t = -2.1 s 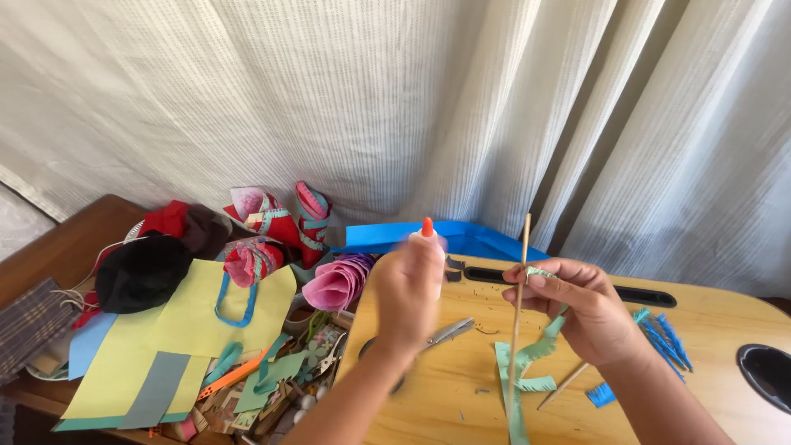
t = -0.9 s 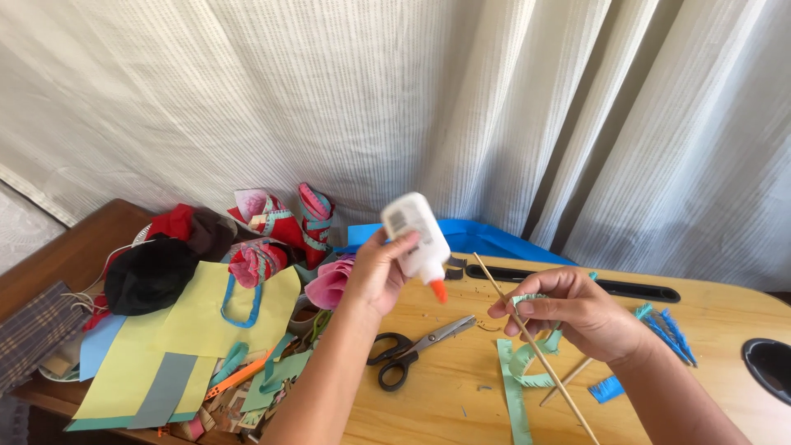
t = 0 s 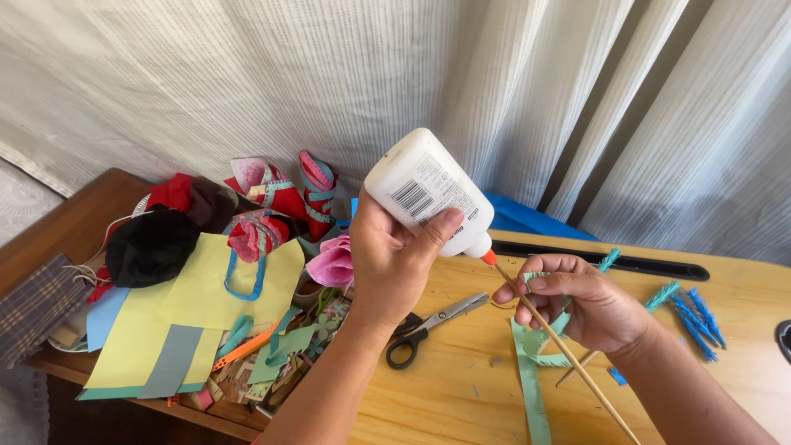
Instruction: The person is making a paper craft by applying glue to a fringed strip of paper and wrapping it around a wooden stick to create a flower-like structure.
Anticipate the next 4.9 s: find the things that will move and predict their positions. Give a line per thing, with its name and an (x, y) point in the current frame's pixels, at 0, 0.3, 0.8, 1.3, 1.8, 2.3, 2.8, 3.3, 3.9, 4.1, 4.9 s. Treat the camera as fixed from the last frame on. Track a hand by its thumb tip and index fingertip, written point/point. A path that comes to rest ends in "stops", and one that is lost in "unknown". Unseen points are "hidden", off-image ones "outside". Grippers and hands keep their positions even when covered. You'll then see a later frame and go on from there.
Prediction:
white glue bottle with orange tip: (431, 194) (440, 199) (440, 201) (429, 197) (399, 185) (402, 187) (441, 206) (416, 193) (440, 216) (423, 215) (438, 230)
wooden stick: (567, 354) (564, 361) (563, 363) (560, 355) (553, 343) (538, 346) (543, 355) (537, 345) (573, 311) (588, 297) (591, 289)
light green fringed paper strip: (544, 336) (542, 336) (541, 338) (543, 337) (538, 342) (538, 336) (535, 334) (535, 336) (551, 323) (562, 319) (567, 327)
left hand: (455, 214)/(421, 182) (464, 221)/(429, 186) (465, 222)/(430, 187) (453, 217)/(418, 181) (424, 200)/(387, 169) (428, 206)/(392, 174) (467, 229)/(431, 185) (443, 215)/(403, 171) (443, 216)/(448, 200) (446, 233)/(450, 245) (435, 256)/(448, 252)
right hand: (529, 286)/(525, 286) (525, 289)/(519, 282) (523, 290)/(519, 286) (525, 294)/(521, 291) (527, 300)/(522, 296) (506, 308)/(487, 298) (502, 307)/(488, 299) (504, 310)/(487, 301) (544, 275)/(530, 258) (564, 260)/(551, 246) (571, 252)/(556, 241)

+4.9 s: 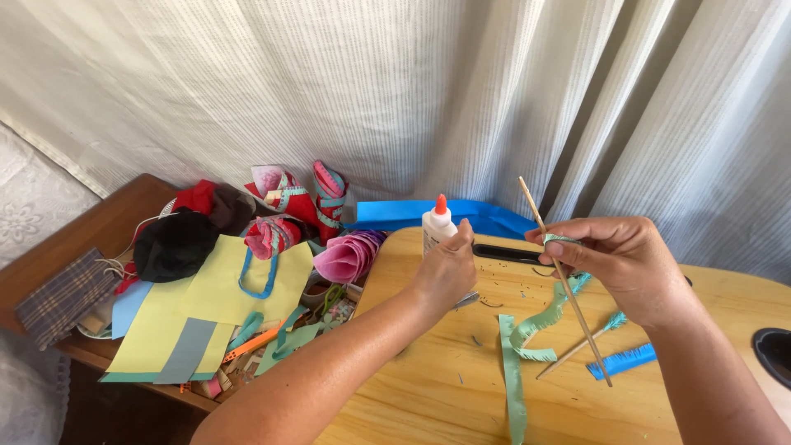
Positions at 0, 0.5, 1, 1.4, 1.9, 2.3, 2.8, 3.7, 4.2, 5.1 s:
wooden stick: (566, 283) (551, 265) (522, 260) (529, 284) (521, 280) (514, 278) (512, 278) (521, 281) (531, 288) (533, 288)
light green fringed paper strip: (544, 318) (540, 315) (551, 291) (568, 302) (571, 295) (569, 297) (573, 302) (578, 291) (578, 302) (567, 310)
left hand: (434, 259)/(447, 256) (541, 279)/(548, 278) (529, 287)/(539, 280) (512, 299)/(519, 300) (504, 291)/(509, 291) (500, 289)/(504, 286) (499, 288)/(504, 285) (502, 294)/(505, 292) (504, 302)/(515, 294) (494, 297)/(511, 292)
right hand: (548, 250)/(536, 240) (549, 238)/(540, 231) (567, 233)/(562, 223) (595, 221)/(598, 205) (604, 216)/(593, 204) (601, 219)/(589, 208) (602, 221)/(590, 209) (621, 233)/(589, 234) (629, 262)/(613, 265) (625, 285)/(633, 280)

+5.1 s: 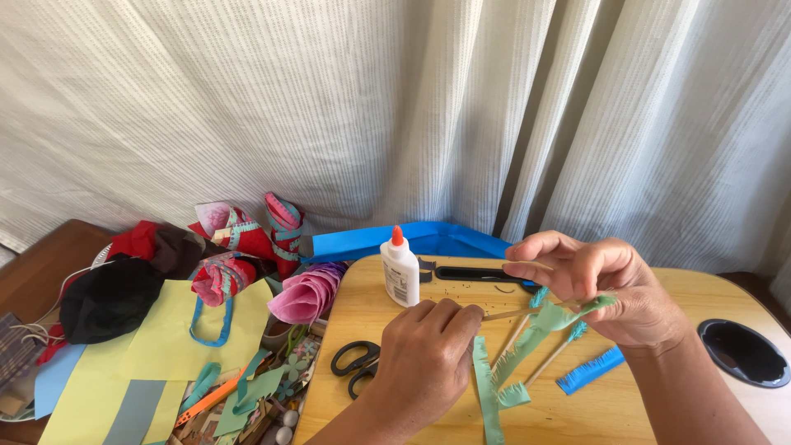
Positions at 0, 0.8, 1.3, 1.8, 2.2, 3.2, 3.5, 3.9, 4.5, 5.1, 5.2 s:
wooden stick: (494, 316) (517, 283) (533, 292) (535, 315) (534, 323) (515, 328) (507, 331) (513, 359) stops
light green fringed paper strip: (529, 339) (531, 354) (492, 352) (471, 318) (472, 324) (468, 320) (467, 324) (501, 375) (484, 373) stops
left hand: (458, 327)/(473, 320) (524, 379)/(516, 342) (504, 355)/(502, 285) (451, 320)/(457, 294) (461, 330)/(470, 322) (463, 324)/(490, 331) (463, 318)/(479, 332) (499, 357)/(524, 353) (512, 381)/(528, 387) (518, 374)/(531, 374) (519, 372)/(529, 371)
right hand: (580, 309)/(586, 303) (568, 304)/(556, 297) (568, 286)/(565, 275) (564, 281)/(550, 280) (559, 277)/(544, 275) (523, 285)/(505, 299) (518, 286)/(497, 288) (524, 306)/(506, 318) (536, 317)/(524, 333) (538, 306)/(518, 311) (536, 306)/(518, 315)

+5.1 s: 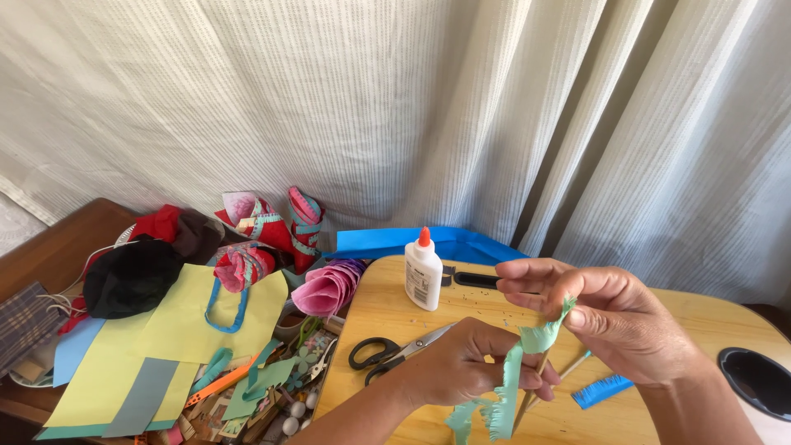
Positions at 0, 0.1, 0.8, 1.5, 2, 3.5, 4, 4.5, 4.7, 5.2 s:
wooden stick: (539, 371) (539, 370) (535, 363) (534, 362) (535, 360) (536, 354) (533, 348) (529, 339) stops
light green fringed paper strip: (510, 376) (511, 375) (508, 367) (507, 366) (508, 366) (512, 369) (512, 364) (510, 358) stops
left hand: (540, 381)/(553, 382) (541, 379)/(551, 379) (538, 370)/(557, 369) (535, 366)/(559, 366) (534, 365)/(560, 367) (534, 359)/(545, 364) (530, 351)/(537, 360) (527, 349)/(532, 355) stops
right hand: (569, 314)/(548, 317) (567, 313)/(548, 321) (564, 307)/(544, 302) (560, 303)/(542, 297) (562, 301)/(546, 298) (570, 302)/(550, 296) (567, 291)/(549, 294) (559, 277)/(539, 284) (559, 276)/(541, 283) (562, 284)/(549, 285)

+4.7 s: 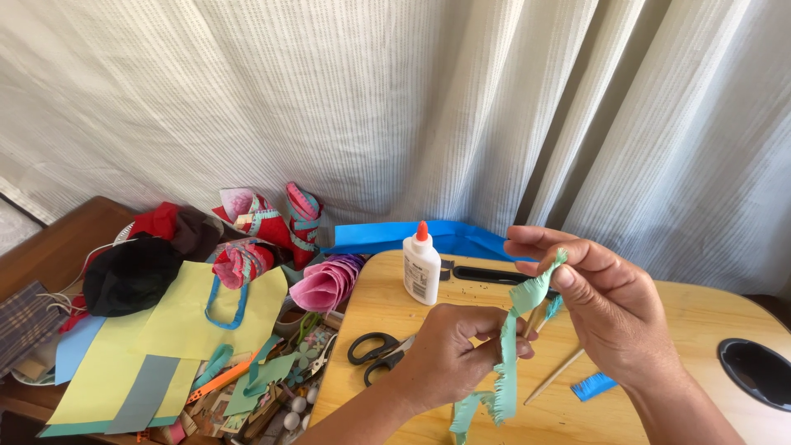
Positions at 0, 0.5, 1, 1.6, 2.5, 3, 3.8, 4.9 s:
left hand: (530, 347)/(531, 347) (527, 343)/(534, 343) (527, 345)/(533, 344) (529, 345)/(527, 344) (497, 333)/(521, 336) (506, 334)/(522, 338) (523, 352)/(540, 359) (526, 337)/(531, 344)
right hand: (557, 269)/(539, 276) (560, 277)/(547, 278) (562, 281)/(551, 277) (563, 280)/(549, 283) (562, 278)/(540, 264) (560, 285)/(555, 270) (570, 283)/(553, 278) (573, 292)/(573, 277)

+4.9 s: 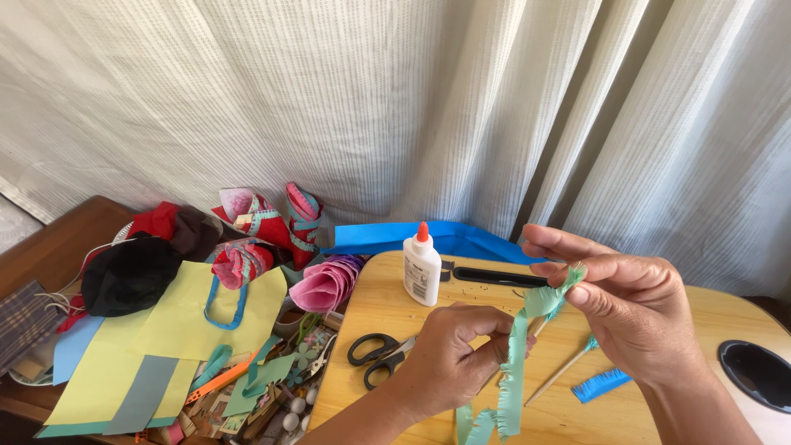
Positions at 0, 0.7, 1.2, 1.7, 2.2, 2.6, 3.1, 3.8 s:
wooden stick: (533, 334) (532, 332) (528, 332) (524, 332) (524, 322) (564, 332) (575, 341) (570, 340)
light green fringed paper strip: (515, 358) (518, 356) (516, 355) (516, 353) (515, 347) (473, 293) (525, 335) (532, 311)
left hand: (526, 338)/(532, 345) (524, 343)/(529, 348) (530, 345)/(526, 349) (526, 343)/(521, 349) (532, 345)/(506, 348) (486, 303)/(527, 316) (483, 300)/(489, 316) (537, 397)/(560, 406)
right hand: (574, 293)/(574, 278) (571, 287)/(555, 279) (567, 289)/(567, 276) (561, 288)/(562, 273) (565, 276)/(560, 269) (594, 262)/(586, 276) (589, 259)/(574, 265) (618, 261)/(607, 269)

